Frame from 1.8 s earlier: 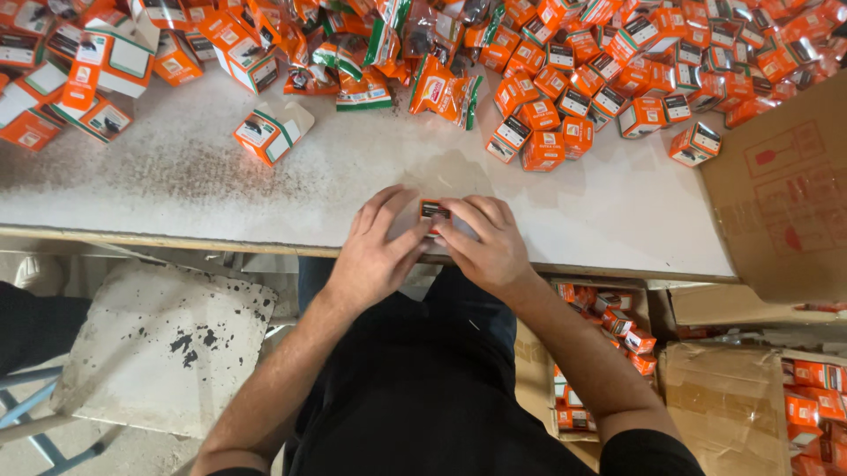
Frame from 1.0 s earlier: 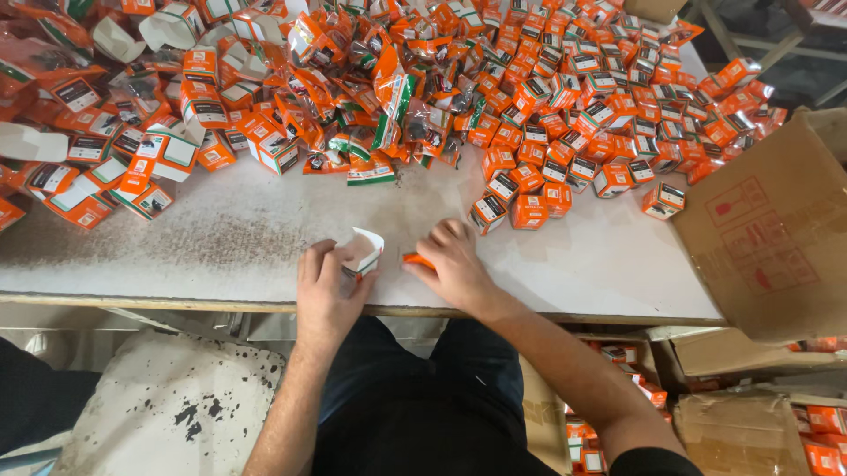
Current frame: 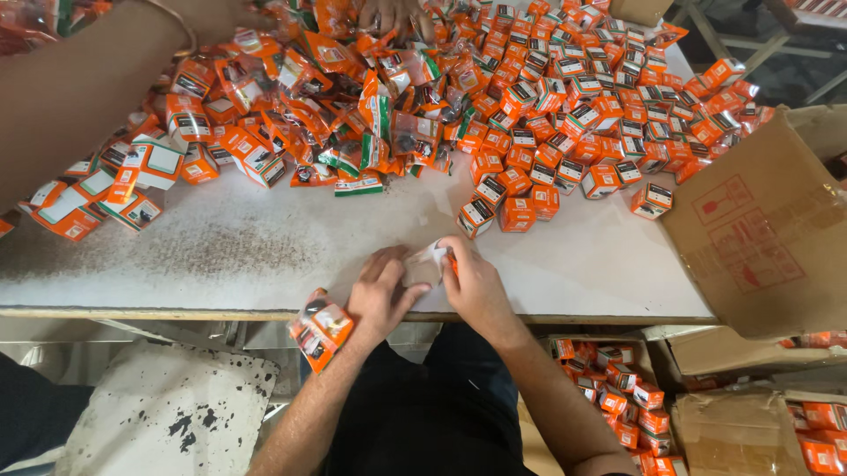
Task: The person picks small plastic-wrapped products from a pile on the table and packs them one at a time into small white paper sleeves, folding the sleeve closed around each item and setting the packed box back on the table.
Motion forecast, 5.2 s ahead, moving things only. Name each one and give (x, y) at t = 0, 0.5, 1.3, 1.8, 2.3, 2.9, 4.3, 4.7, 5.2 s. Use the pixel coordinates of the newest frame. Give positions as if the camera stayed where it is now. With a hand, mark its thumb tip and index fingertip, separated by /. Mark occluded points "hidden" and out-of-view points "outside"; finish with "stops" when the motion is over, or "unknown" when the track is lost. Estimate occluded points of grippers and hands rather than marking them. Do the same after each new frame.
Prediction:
small orange carton: (421, 267) (425, 262) (424, 272) (430, 273) (429, 258) (434, 269) (469, 240) (472, 233) (472, 233)
orange plastic-wrapped product: (451, 264) (479, 276) (429, 279) (430, 281) hidden hidden hidden hidden hidden
orange plastic-wrapped product: hidden hidden hidden hidden hidden hidden hidden (377, 175) (427, 292)
left hand: (426, 291)/(405, 268) (417, 290)/(420, 252) (430, 302)/(430, 252) (427, 304)/(415, 268) (421, 296)/(421, 269) (426, 296)/(429, 271) (404, 266)/(399, 238) (401, 170)/(392, 164) (295, 160)/(278, 133)
right hand: (441, 258)/(446, 242) (466, 290)/(487, 254) (454, 287)/(438, 270) (435, 295)/(432, 259) (424, 289)/(422, 256) (435, 289)/(440, 258) (467, 266)/(464, 240) (459, 272)/(466, 246) (410, 298)/(416, 280)

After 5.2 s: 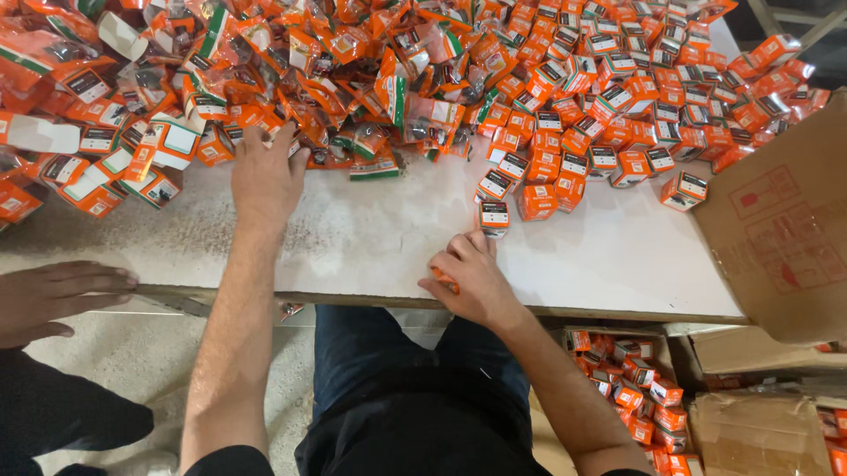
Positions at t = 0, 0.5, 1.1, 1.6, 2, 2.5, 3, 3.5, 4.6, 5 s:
small orange carton: (263, 138) (342, 224) (445, 275) (441, 278) (449, 265) (441, 269) (446, 265) (448, 254) (449, 268) (448, 267)
orange plastic-wrapped product: (443, 278) (484, 276) (483, 276) (492, 275) (499, 274) (450, 270) (451, 271) hidden hidden hidden
left hand: (313, 140)/(295, 112) (357, 236)/(324, 194) (435, 291)/(433, 272) (443, 306)/(431, 282) (443, 288)/(440, 245) (443, 292)/(444, 248) (442, 293)/(442, 256) (443, 287)/(446, 259) (444, 287)/(436, 250) (445, 291)/(444, 271)
right hand: (426, 283)/(433, 266) (464, 261)/(455, 242) (465, 261)/(468, 253) (461, 262)/(470, 266) (487, 293)/(507, 236) (461, 286)/(448, 257) (457, 262)/(456, 253) (450, 280)/(451, 252) (457, 280)/(454, 259) (456, 279)/(455, 263)

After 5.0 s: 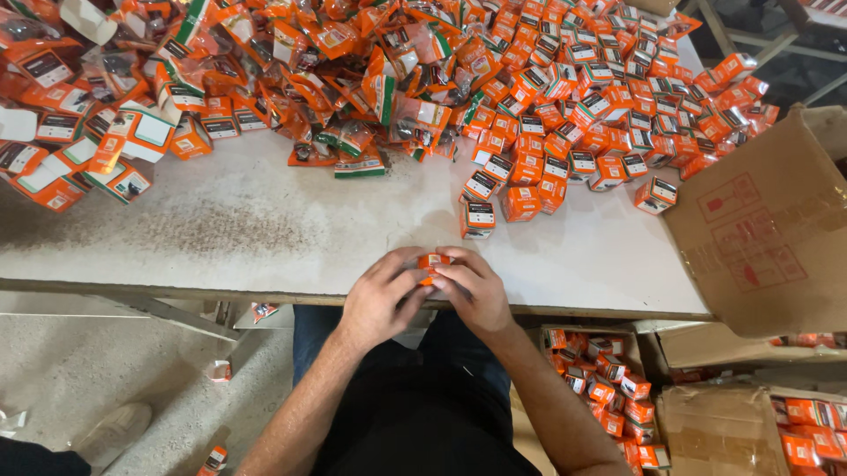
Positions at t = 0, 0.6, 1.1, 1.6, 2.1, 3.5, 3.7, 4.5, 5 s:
small orange carton: (431, 267) (434, 268) (474, 195) stops
orange plastic-wrapped product: (347, 138) (347, 138) (344, 131) (421, 243) hidden (470, 303) (470, 300) (461, 299) (460, 269)
small orange carton: (140, 134) (140, 134) (140, 134) (140, 134) (176, 113) (427, 299) (428, 304) (424, 263) (423, 270)
left hand: (428, 291)/(427, 272) (422, 297)/(429, 276) (353, 134)/(354, 123) (300, 154)/(300, 141) (220, 116)/(177, 109) (429, 301)/(439, 256) (425, 304)/(442, 262) (418, 291)/(392, 252) (410, 288)/(423, 264)
right hand: (438, 280)/(437, 264) (438, 292)/(432, 272) (462, 208)/(472, 190) (415, 273)/(410, 235) (429, 265)/(437, 261) (440, 295)/(441, 283) (441, 298)/(442, 284) (434, 298)/(434, 269) (446, 259)/(448, 245)

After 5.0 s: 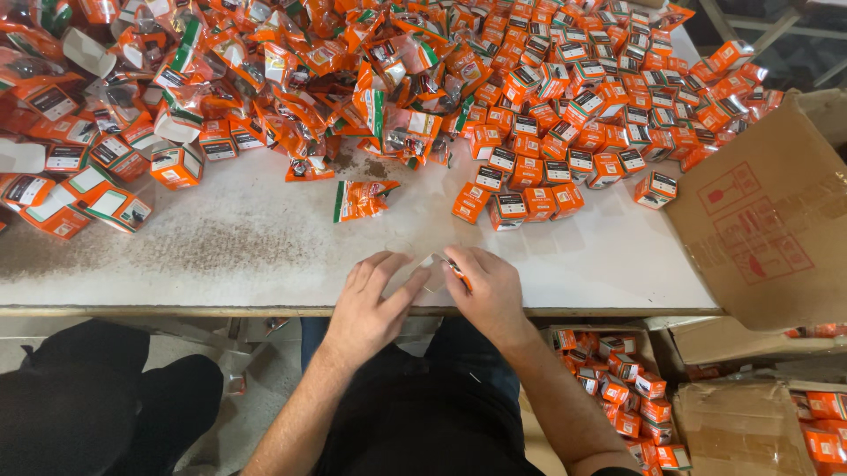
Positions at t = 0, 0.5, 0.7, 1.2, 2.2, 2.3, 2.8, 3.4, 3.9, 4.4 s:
orange plastic-wrapped product: (459, 275) (461, 282) (462, 284) (427, 256) (432, 276) (432, 274) (432, 257) hidden hidden hidden
small orange carton: (423, 278) (423, 267) (421, 253) (420, 259) (432, 268) (432, 268) (430, 258) (430, 254) (428, 265) (428, 273)
left hand: (412, 296)/(422, 271) (425, 301)/(409, 280) (422, 278)/(412, 239) (423, 295)/(415, 243) (426, 298)/(430, 259) (427, 298)/(428, 258) (423, 297)/(424, 266) (424, 285)/(427, 256) (424, 291)/(417, 268) (431, 292)/(412, 257)
right hand: (446, 265)/(448, 251) (438, 264)/(446, 260) (450, 294)/(457, 246) (408, 263)/(431, 245) (449, 274)/(449, 256) (441, 261)/(447, 249) (431, 284)/(429, 260) (438, 273)/(432, 248) (432, 270)/(433, 242) (435, 281)/(428, 261)

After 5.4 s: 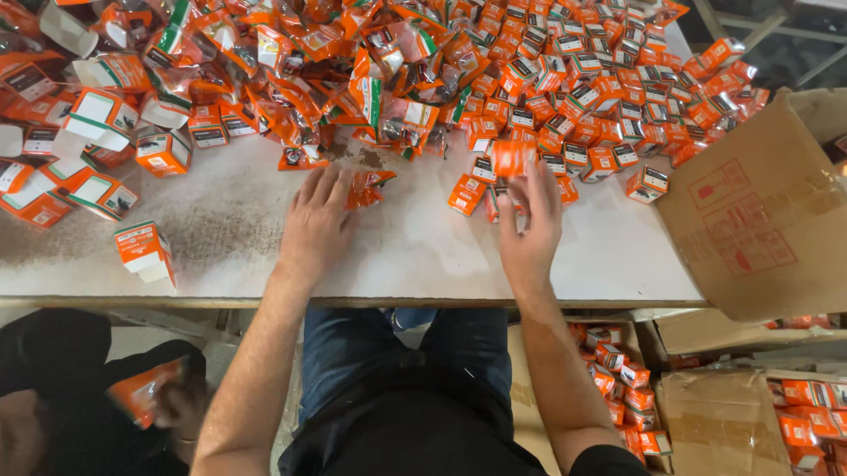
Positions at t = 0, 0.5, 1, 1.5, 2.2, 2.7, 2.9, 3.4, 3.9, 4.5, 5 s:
orange plastic-wrapped product: (364, 188) (419, 252) (447, 261) (464, 269) (462, 275) (460, 273) (426, 285) hidden hidden (419, 259) (417, 258)
small orange carton: hidden hidden (338, 202) (390, 245) hidden hidden hidden hidden hidden hidden hidden
small orange carton: (144, 251) (144, 251) (144, 251) (144, 251) (144, 251) (201, 255) (336, 277) (421, 264) (415, 260) (418, 253) (417, 250)
left hand: (360, 209)/(348, 165) (324, 246)/(322, 226) (344, 228)/(333, 178) (396, 270)/(388, 210) (303, 305)/(292, 305) (222, 252)/(203, 233) (328, 250)/(331, 236) (394, 296)/(411, 272) (422, 285)/(403, 265) (413, 281)/(415, 233) (414, 283)/(408, 241)
right hand: (503, 206)/(521, 175) (403, 279)/(408, 240) (449, 254)/(437, 245) (445, 255)/(443, 241) (442, 260)/(441, 247) (437, 258)/(437, 246) (392, 318)/(391, 281) (433, 259)/(435, 251) (429, 250)/(438, 230) (436, 284)/(419, 264) (418, 278)/(419, 255)

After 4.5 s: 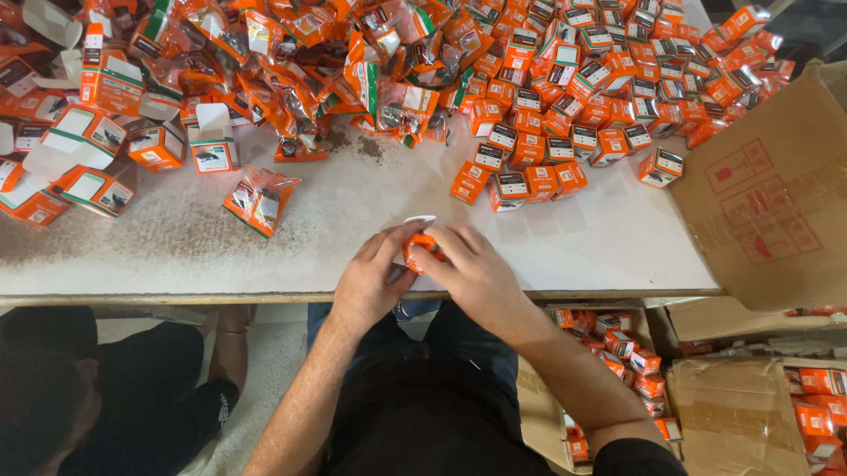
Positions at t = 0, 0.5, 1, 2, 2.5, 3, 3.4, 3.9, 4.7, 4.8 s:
small orange carton: (420, 243) (419, 241) (419, 230) (412, 235) (415, 251) (417, 250) (490, 182) stops
orange plastic-wrapped product: (261, 198) (261, 198) (261, 198) (261, 198) (261, 198) (261, 198) (270, 193) (428, 288) (490, 252) (483, 251)
small orange carton: hidden hidden hidden hidden hidden hidden (437, 213) (437, 213) (446, 243) (445, 244)
left hand: (416, 272)/(417, 222) (417, 273)/(410, 231) (415, 267)/(411, 242) (410, 267)/(412, 247) (405, 267)/(390, 246) (415, 279)/(413, 265) (295, 224)/(276, 186) (415, 277)/(431, 272) (428, 288)/(454, 257) (421, 284)/(437, 253)
right hand: (440, 274)/(422, 254) (421, 268)/(421, 245) (418, 255)/(413, 231) (421, 242)/(425, 234) (416, 269)/(411, 243) (424, 280)/(416, 258) (491, 201)/(494, 172) (412, 296)/(413, 256) (466, 246)/(471, 231) (464, 246)/(464, 229)

